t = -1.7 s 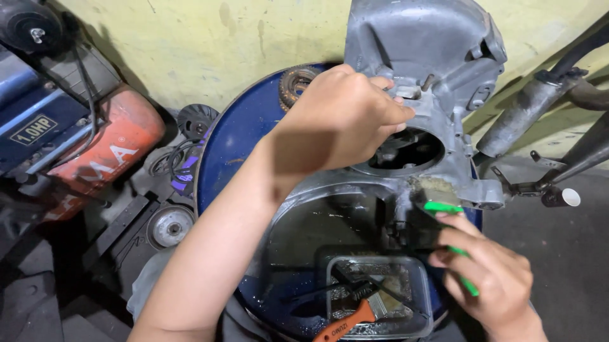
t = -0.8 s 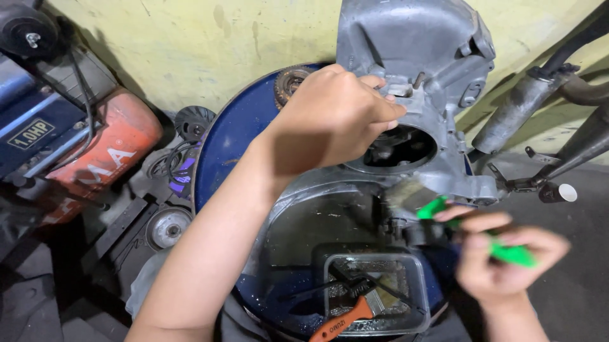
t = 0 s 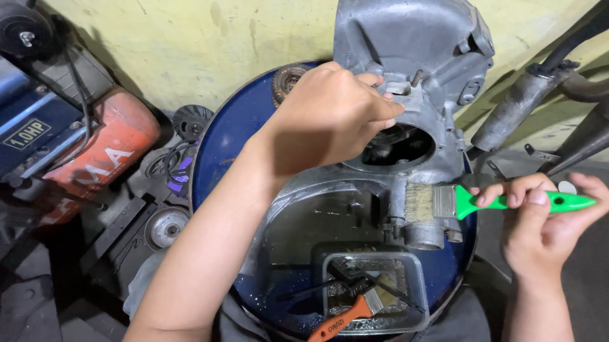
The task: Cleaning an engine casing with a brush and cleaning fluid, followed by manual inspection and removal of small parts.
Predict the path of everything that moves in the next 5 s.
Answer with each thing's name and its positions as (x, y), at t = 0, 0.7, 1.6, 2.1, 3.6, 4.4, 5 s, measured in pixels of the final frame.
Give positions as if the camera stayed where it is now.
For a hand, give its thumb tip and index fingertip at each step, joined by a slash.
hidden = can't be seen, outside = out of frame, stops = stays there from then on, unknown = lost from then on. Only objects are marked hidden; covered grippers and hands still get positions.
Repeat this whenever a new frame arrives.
green-handled paintbrush: (487, 201) (495, 213) (501, 200) (401, 218) (493, 213) (495, 191) (484, 206)
left hand: (386, 115)/(388, 127) (382, 114)/(388, 129) (379, 115)/(394, 121) (380, 112)/(387, 130) (376, 111)/(386, 129) (383, 108)/(362, 137) (385, 118)/(385, 135)
right hand: (534, 189)/(561, 186) (538, 214)/(591, 220) (542, 204)/(588, 185) (404, 253)/(400, 245) (521, 215)/(566, 216) (529, 195)/(565, 186) (518, 206)/(558, 200)

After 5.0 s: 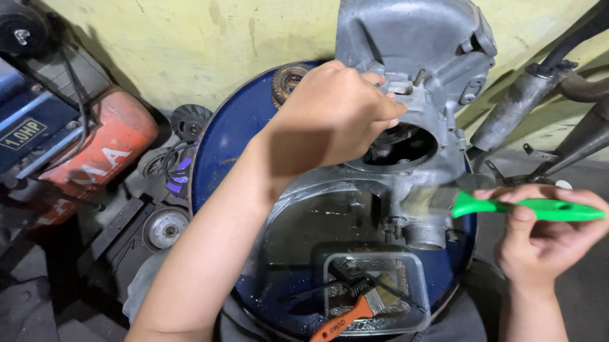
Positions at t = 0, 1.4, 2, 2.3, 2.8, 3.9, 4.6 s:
green-handled paintbrush: (487, 205) (496, 203) (505, 204) (444, 216) (378, 216) (409, 215) (374, 213)
left hand: (388, 117)/(388, 134) (385, 113)/(395, 123) (385, 109)/(387, 130) (382, 113)/(397, 123) (381, 109)/(374, 133) (383, 107)/(360, 133) (388, 113)/(366, 136)
right hand: (521, 205)/(561, 199) (520, 216)/(562, 217) (537, 224)/(586, 216) (436, 246)/(459, 244) (385, 246)/(388, 237) (419, 243)/(407, 240) (394, 243)/(369, 238)

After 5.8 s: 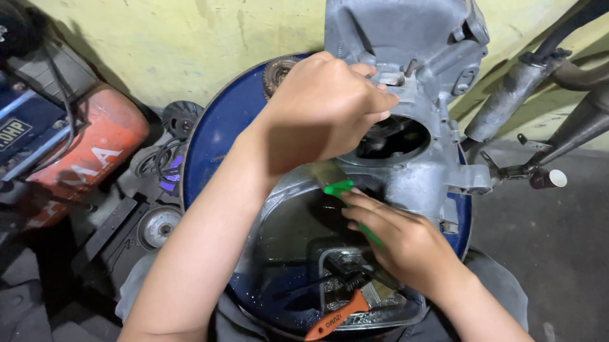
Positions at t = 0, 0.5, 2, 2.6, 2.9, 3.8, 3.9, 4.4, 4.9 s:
green-handled paintbrush: (348, 200) (411, 206) (470, 189) (475, 200) (490, 208) (478, 187) (482, 196) (482, 196) (484, 218)
left hand: (371, 104)/(378, 119) (377, 102)/(374, 125) (379, 105)/(375, 125) (380, 108)/(372, 127) (378, 100)/(347, 128) (375, 99)/(347, 131) (372, 96)/(341, 126) (369, 99)/(344, 130) (377, 103)/(363, 127)
right hand: (363, 229)/(345, 212) (423, 236)/(412, 225) (497, 176)/(534, 174) (499, 185)/(545, 188) (531, 194)/(516, 203) (524, 181)/(541, 177) (533, 184)/(545, 186) (528, 197)/(553, 182) (542, 231)/(553, 191)

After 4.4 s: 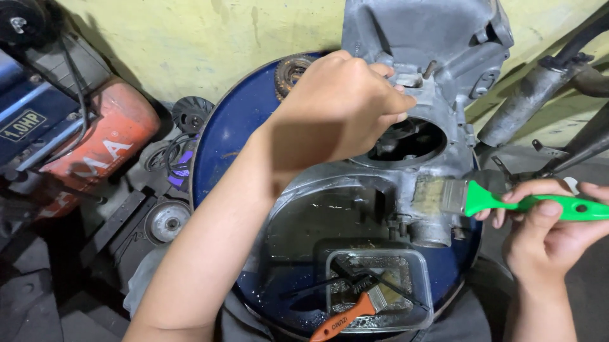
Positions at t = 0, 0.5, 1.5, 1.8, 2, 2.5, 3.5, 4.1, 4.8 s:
green-handled paintbrush: (499, 201) (500, 224) (466, 216) (445, 222) (422, 226) (383, 220) (509, 195) (521, 195) (507, 194)
left hand: (386, 99)/(359, 129) (395, 103)/(378, 127) (393, 101)/(376, 130) (397, 99)/(361, 130) (384, 98)/(361, 127) (381, 97)/(360, 126) (389, 102)/(365, 132) (391, 106)/(400, 119) (395, 103)/(377, 132)
right hand: (549, 204)/(576, 189) (563, 240)/(574, 198) (474, 248)/(498, 229) (440, 259)/(452, 242) (430, 261)/(424, 237) (399, 255)/(386, 245) (556, 195)/(576, 191) (587, 198)/(554, 198) (546, 208)/(592, 195)

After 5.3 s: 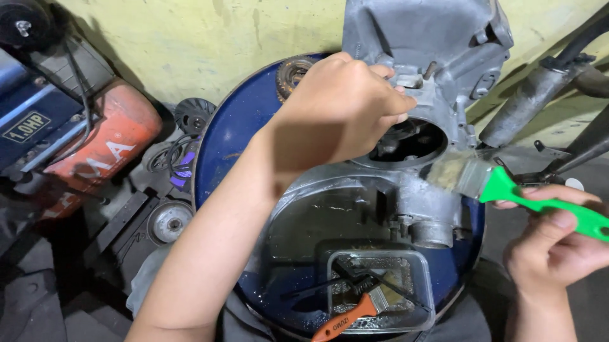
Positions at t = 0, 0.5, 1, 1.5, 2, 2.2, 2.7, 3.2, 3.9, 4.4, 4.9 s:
green-handled paintbrush: (516, 195) (495, 194) (436, 208) (386, 215) (417, 218) (382, 219) (472, 214) (497, 194) (497, 199) (415, 218) (464, 204)
left hand: (391, 109)/(390, 131) (390, 107)/(380, 129) (390, 96)/(374, 130) (398, 98)/(376, 127) (391, 103)/(372, 131) (397, 113)/(375, 130) (393, 104)/(395, 124) (403, 104)/(380, 126) (404, 107)/(390, 123) (411, 104)/(387, 125) (397, 106)/(393, 123)
right hand: (563, 207)/(533, 198) (529, 195)/(561, 196) (434, 234)/(458, 220) (390, 247)/(388, 233) (412, 252)/(415, 237) (376, 256)/(380, 234) (485, 222)/(540, 240) (535, 194)/(578, 158) (534, 201)/(570, 195) (406, 251)/(422, 241) (477, 218)/(533, 210)

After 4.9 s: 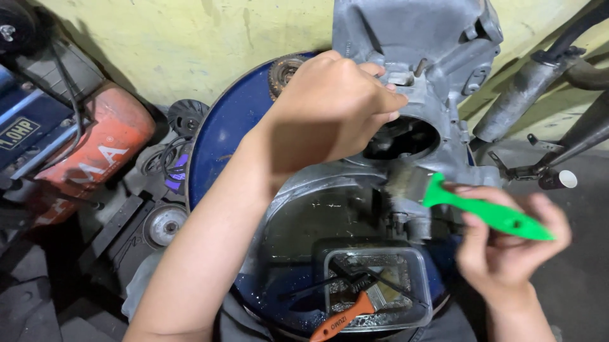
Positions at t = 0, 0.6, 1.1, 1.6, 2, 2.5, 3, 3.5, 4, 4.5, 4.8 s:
green-handled paintbrush: (457, 200) (366, 233) (370, 229) (395, 226) (481, 207) (373, 236) (358, 235) (383, 224) (425, 224) (449, 217) (466, 214)
left hand: (387, 104)/(384, 122) (391, 102)/(371, 125) (381, 107)/(378, 122) (384, 108)/(384, 123) (373, 97)/(351, 130) (380, 101)/(352, 129) (382, 108)/(395, 120) (382, 106)/(367, 133) (394, 101)/(396, 124) (385, 102)/(368, 128) (388, 102)/(385, 126)
right hand: (470, 214)/(525, 205) (361, 264)/(339, 252) (368, 250)/(335, 255) (374, 258)/(382, 242) (502, 222)/(577, 211) (359, 267)/(330, 266) (349, 259)/(317, 260) (368, 250)/(360, 253) (419, 253)/(420, 250) (437, 252)/(448, 263) (459, 241)/(480, 267)

